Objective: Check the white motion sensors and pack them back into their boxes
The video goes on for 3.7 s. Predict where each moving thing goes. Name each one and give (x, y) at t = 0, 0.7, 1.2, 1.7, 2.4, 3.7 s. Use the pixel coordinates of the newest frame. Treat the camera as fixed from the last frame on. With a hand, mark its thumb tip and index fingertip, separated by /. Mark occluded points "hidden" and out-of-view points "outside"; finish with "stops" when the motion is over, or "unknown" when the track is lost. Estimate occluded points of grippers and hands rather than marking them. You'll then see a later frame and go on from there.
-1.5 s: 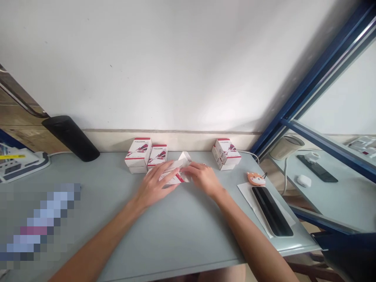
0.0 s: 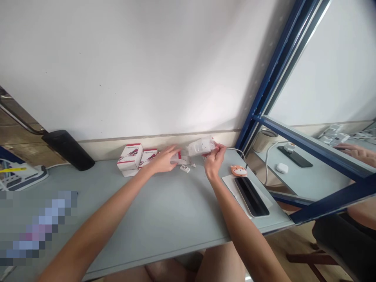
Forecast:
white motion sensor: (199, 147) (171, 181) (153, 185) (155, 184) (160, 187) (168, 189)
clear plastic bag: (202, 146) (180, 164) (183, 157) (186, 158) stops
left hand: (177, 163)/(181, 150) (164, 182)/(172, 181) (149, 177)/(160, 176) (149, 177)/(161, 175) (157, 181)/(166, 179) (166, 182)/(176, 189)
right hand: (217, 147)/(214, 146) (194, 152)/(192, 153) (190, 151)/(191, 155) (183, 158)/(189, 149) (169, 164)/(168, 173) (228, 135)/(228, 143)

